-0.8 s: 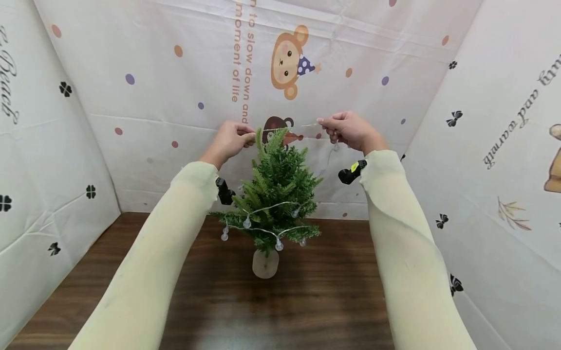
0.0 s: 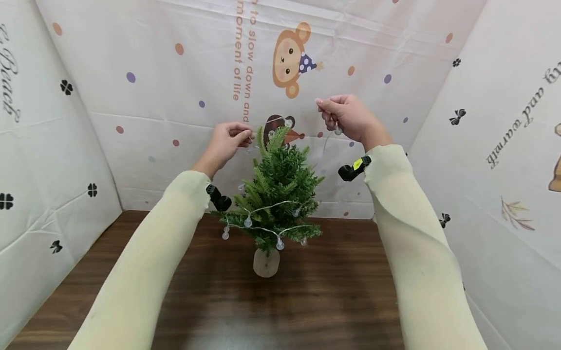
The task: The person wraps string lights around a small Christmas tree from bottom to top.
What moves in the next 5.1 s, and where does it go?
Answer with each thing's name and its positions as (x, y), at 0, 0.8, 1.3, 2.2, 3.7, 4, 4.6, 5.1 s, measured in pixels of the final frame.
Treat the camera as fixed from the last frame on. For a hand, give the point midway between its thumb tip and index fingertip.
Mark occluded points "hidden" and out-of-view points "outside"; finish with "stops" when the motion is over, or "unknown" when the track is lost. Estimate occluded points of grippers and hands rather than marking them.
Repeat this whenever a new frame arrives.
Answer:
left hand: (253, 131) (245, 140) (246, 142) (243, 161) (242, 172) (252, 175) (258, 172) (259, 164)
right hand: (320, 105) (298, 90) (283, 99) (316, 152) (337, 192) (354, 188) (360, 183) (354, 171)

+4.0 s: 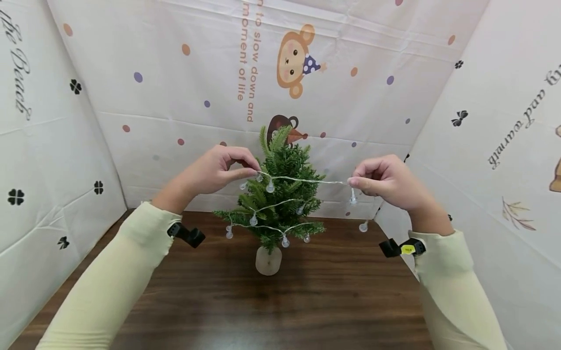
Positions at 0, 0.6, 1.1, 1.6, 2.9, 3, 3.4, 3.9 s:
white globe string lights: (283, 201) (283, 201) (285, 199) (285, 202) (285, 235) (284, 235) (284, 200) (284, 200)
left hand: (257, 174) (262, 171) (264, 162) (326, 167) (323, 174) (323, 172) (304, 132) (269, 110)
right hand: (357, 186) (362, 182) (356, 171) (347, 159) (327, 126) (322, 125) (307, 121) (298, 121)

